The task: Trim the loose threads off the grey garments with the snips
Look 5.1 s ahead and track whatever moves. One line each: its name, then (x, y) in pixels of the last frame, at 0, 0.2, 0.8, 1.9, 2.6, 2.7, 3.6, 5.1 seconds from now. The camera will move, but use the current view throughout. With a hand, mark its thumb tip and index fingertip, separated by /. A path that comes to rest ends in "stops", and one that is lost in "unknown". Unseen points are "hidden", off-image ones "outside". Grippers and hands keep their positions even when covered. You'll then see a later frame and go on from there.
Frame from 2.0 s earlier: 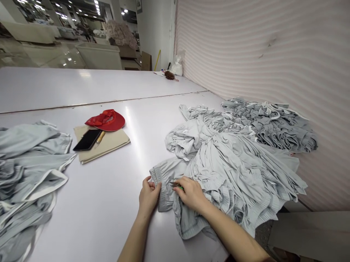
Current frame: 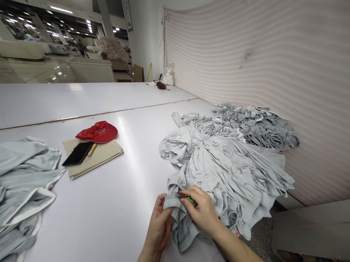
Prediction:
green-handled thread snips: (186, 198) (188, 200) (191, 203) (191, 198) (195, 194) (197, 194) (187, 153) (178, 133)
grey shorts with elastic waistband: (180, 213) (179, 213) (182, 216) (184, 217) (187, 216) (188, 216) (210, 201) hidden
bundle of grey shirts with white trim: (201, 151) (201, 151) (201, 151) (201, 151) (201, 151) (201, 151) (203, 148) (188, 152)
left hand: (174, 204)/(168, 197) (172, 201)/(165, 193) (175, 198)/(178, 196) (177, 196)/(182, 194) (180, 194)/(184, 192) (180, 194)/(185, 192) unknown
right hand: (183, 200)/(179, 195) (188, 202)/(183, 197) (186, 203)/(184, 196) (190, 199)/(187, 192) (192, 194)/(189, 189) (192, 193)/(189, 188) (184, 155)/(183, 153) (173, 131)/(171, 136)

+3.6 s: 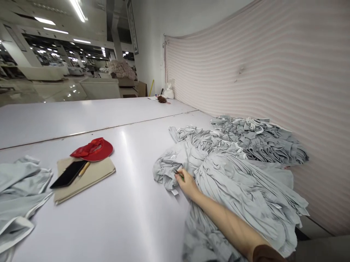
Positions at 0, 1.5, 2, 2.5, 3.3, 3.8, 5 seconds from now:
green-handled thread snips: (179, 174) (170, 151) (176, 164) (186, 191) (167, 203) (156, 190) (163, 192)
bundle of grey shirts with white trim: (197, 167) (181, 172) (150, 207) (157, 210) (153, 201) (148, 201) (148, 201)
right hand: (175, 177)/(175, 174) (165, 150)/(163, 154) unknown

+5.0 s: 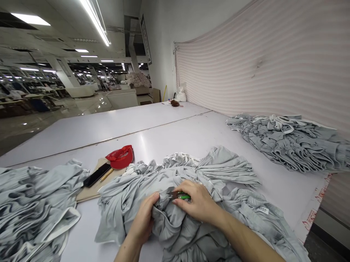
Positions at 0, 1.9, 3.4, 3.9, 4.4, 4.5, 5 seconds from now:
green-handled thread snips: (180, 196) (184, 192) (181, 189) (179, 191) (187, 188) (190, 196) (194, 202)
bundle of grey shirts with white trim: (167, 204) (171, 202) (168, 198) (169, 198) (169, 198) (169, 198) (173, 198)
right hand: (175, 199)/(173, 194) (179, 196)/(177, 193) (174, 191)/(172, 186) (175, 192)/(173, 186) (182, 195)/(181, 188) (186, 199)/(185, 193) (190, 206)/(189, 203)

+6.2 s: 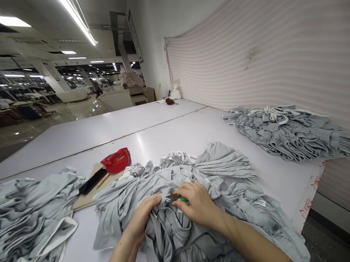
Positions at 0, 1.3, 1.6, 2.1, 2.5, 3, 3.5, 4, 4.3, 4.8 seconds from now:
green-handled thread snips: (178, 198) (179, 179) (175, 185) (175, 193) (176, 192) (175, 189) (182, 176) (177, 198) (172, 197) (163, 192)
bundle of grey shirts with white trim: (166, 204) (167, 200) (165, 199) (163, 202) (162, 201) (161, 201) (157, 199) (159, 196) (158, 199) (157, 200)
left hand: (160, 196)/(162, 194) (165, 196)/(163, 188) (157, 188)/(155, 195) (158, 189)/(156, 194) (158, 187)/(155, 194) (158, 187)/(155, 194) (144, 181)/(136, 188) (156, 178)/(158, 175) (148, 188)/(145, 190) (149, 192)/(148, 194)
right hand: (174, 204)/(173, 198) (180, 184)/(178, 182) (180, 189)/(173, 187) (170, 195)/(170, 192) (170, 196)/(170, 191) (170, 194)/(170, 190) (177, 179)/(179, 179) (179, 195)/(170, 190) (170, 200)/(165, 200) (157, 200)/(155, 193)

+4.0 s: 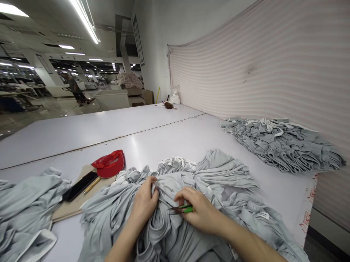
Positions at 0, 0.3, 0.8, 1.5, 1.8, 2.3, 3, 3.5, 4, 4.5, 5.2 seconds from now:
green-handled thread snips: (182, 210) (176, 208) (167, 202) (182, 197) (176, 199) (185, 185) (180, 192) (191, 187) (186, 210) (177, 189) (181, 188)
bundle of grey shirts with white trim: (161, 207) (159, 210) (160, 211) (163, 211) (163, 211) (168, 208) (168, 204) (170, 201) (173, 198) (172, 202) (172, 202)
left hand: (157, 186)/(159, 182) (148, 197)/(145, 199) (151, 202)/(150, 204) (148, 202)/(150, 208) (148, 201)/(151, 198) (161, 188)/(157, 189) (164, 183)/(158, 191) (171, 175)/(165, 175) (168, 177)/(165, 180) (172, 185)/(172, 182) (173, 186)/(174, 185)
right hand: (183, 206)/(174, 200) (173, 211)/(168, 211) (160, 211)/(158, 203) (186, 201)/(177, 198) (176, 206)/(171, 202) (174, 194)/(177, 188) (183, 196)/(176, 193) (192, 190)/(192, 189) (192, 206)/(185, 205) (173, 191)/(170, 186) (175, 190)/(171, 186)

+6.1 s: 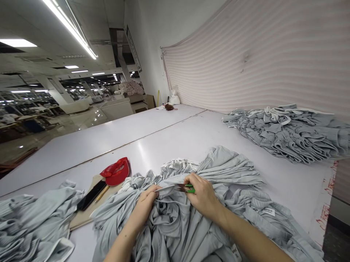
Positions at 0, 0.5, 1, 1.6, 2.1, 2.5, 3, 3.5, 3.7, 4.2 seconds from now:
green-handled thread snips: (186, 188) (182, 194) (186, 191) (182, 178) (185, 190) (191, 188) (189, 203) (184, 188) (184, 191) (192, 187)
left hand: (159, 192)/(166, 194) (166, 192)/(168, 191) (168, 190)/(173, 190) (166, 188)/(164, 185) (163, 182)/(160, 191) (166, 183)/(164, 180) (171, 182)/(168, 185) (170, 189)/(168, 186) (169, 189)/(167, 181) (163, 192)/(167, 195)
right hand: (189, 189)/(184, 187) (175, 197)/(173, 194) (178, 193)/(176, 192) (181, 183)/(179, 180) (178, 195)/(176, 187) (193, 192)/(192, 190) (185, 202)/(185, 200) (176, 190)/(174, 189) (176, 192)/(173, 189) (193, 192)/(188, 190)

